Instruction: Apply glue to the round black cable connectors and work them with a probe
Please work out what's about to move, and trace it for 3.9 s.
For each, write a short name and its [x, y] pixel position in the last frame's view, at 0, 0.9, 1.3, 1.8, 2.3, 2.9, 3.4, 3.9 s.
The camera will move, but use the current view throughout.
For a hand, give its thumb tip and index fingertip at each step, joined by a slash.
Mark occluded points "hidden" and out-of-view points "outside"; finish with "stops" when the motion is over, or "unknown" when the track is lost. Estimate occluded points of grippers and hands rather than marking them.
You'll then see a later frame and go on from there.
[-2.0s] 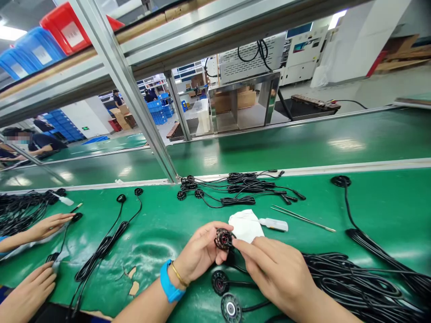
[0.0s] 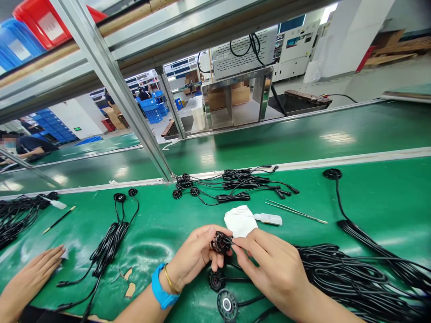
left hand: [217, 227]/[232, 235] [221, 232]/[230, 235] [230, 242]/[233, 230] [229, 247]/[233, 232] [228, 247]/[231, 232] [225, 253]/[233, 236] [226, 249]/[233, 241] [224, 248]/[231, 232]
right hand: [240, 247]/[235, 247] [238, 248]/[236, 256] [236, 249]/[238, 258] [232, 254]/[235, 262] [235, 249]/[237, 260] [236, 249]/[237, 260] [236, 250]/[237, 262] [235, 251]/[233, 256]

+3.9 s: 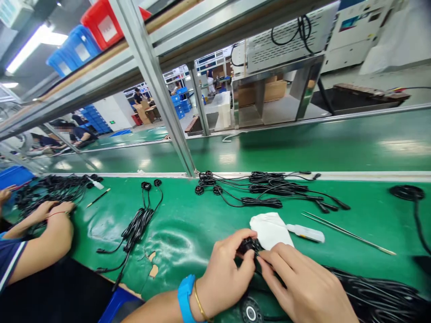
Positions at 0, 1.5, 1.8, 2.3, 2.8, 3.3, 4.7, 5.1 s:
left hand: [252, 253]/[261, 237] [255, 249]/[254, 227] [257, 252]/[254, 229] [259, 251]/[256, 230] [253, 242]/[256, 228] [256, 245]/[259, 232] [254, 244]/[258, 230] [257, 250]/[254, 232]
right hand: [266, 259]/[262, 263] [273, 252]/[269, 256] [273, 253]/[271, 262] [269, 255]/[266, 262] [273, 252]/[272, 257] [276, 252]/[274, 263] [271, 256]/[269, 263] [268, 255]/[263, 259]

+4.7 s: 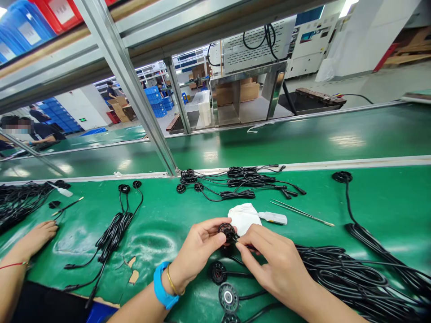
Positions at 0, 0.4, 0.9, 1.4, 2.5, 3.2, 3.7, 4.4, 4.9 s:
small white glue bottle: [274, 218] [274, 218] [274, 218] [274, 218] [274, 218] [284, 208] [280, 211] [291, 215] [285, 227]
left hand: [229, 234]/[233, 221] [232, 239]/[230, 224] [231, 238]/[234, 229] [227, 234]/[232, 222] [231, 239]/[229, 224] [232, 239]/[228, 223] [230, 235]/[224, 221] stops
right hand: [244, 243]/[242, 250] [241, 243]/[237, 247] [239, 243]/[238, 246] [241, 240]/[238, 240] [271, 215]/[270, 214] [268, 205]/[267, 207] [265, 211]/[266, 211] [272, 213]/[270, 217] [265, 226]/[265, 228]

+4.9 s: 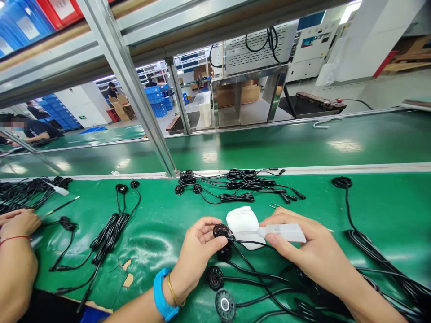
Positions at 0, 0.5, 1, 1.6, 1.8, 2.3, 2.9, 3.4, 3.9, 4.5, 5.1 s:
round black connector with cable: [220, 232] [220, 232] [220, 232] [220, 235] [223, 236] [224, 239] [222, 248] [223, 239] [219, 239] stops
small white glue bottle: [284, 233] [288, 238] [296, 227] [275, 224] [273, 220] stops
long metal tweezers: [276, 206] [276, 206] [276, 206] [276, 206] [276, 206] [276, 206] [276, 206] [276, 206] [295, 218] [262, 254] [259, 257]
left hand: [228, 238]/[221, 224] [228, 238]/[221, 225] [229, 238]/[221, 225] [230, 242]/[222, 227] [231, 244]/[223, 229] [232, 246]/[226, 232] [225, 257]/[224, 241] [229, 248]/[226, 227] [227, 250]/[229, 233] [226, 251]/[231, 235] [227, 252]/[233, 238]
right hand: [265, 232]/[264, 234] [268, 235]/[267, 235] [275, 225]/[273, 224] [264, 222]/[262, 213] [244, 250]/[239, 246] [242, 248]/[237, 251] [240, 256]/[238, 259] [241, 248]/[239, 254] [307, 218]/[312, 227] [243, 250]/[239, 247] [244, 250]/[238, 248]

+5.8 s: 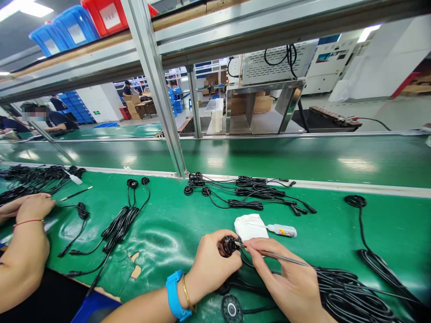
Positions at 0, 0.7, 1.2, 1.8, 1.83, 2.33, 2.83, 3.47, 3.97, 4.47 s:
round black connector with cable: [228, 245] [229, 249] [233, 245] [231, 246] [231, 246] [231, 245] [231, 247] [229, 237] [225, 236] [231, 238]
long metal tweezers: [272, 255] [254, 256] [294, 243] [262, 263] [265, 261] [279, 255] [265, 256] [297, 210] [307, 220] [319, 232]
left hand: [237, 255]/[243, 242] [242, 258]/[246, 254] [240, 257]/[244, 242] [245, 257]/[246, 246] [246, 256]/[246, 246] [243, 256]/[246, 245] [241, 259]/[247, 251] [241, 244]/[235, 232] [241, 255]/[233, 234] [243, 248]/[237, 230]
right hand: [254, 248]/[250, 247] [248, 252]/[237, 250] [270, 242]/[267, 244] [249, 255]/[244, 258] [250, 254]/[245, 258] [257, 250]/[254, 252] [252, 253]/[246, 253] [317, 219]/[310, 221] unknown

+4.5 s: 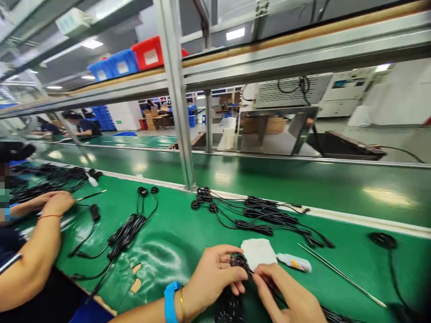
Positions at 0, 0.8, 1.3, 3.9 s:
round black connector with cable: [238, 262] [244, 263] [245, 268] hidden
bunch of coiled black cables: [340, 317] [340, 317] [340, 317] outside
left hand: [251, 276]/[245, 254] [251, 279]/[249, 257] [251, 280]/[253, 268] [249, 283]/[252, 283]
right hand: [262, 282]/[260, 283] [264, 282]/[260, 288] [265, 284]/[261, 294] outside

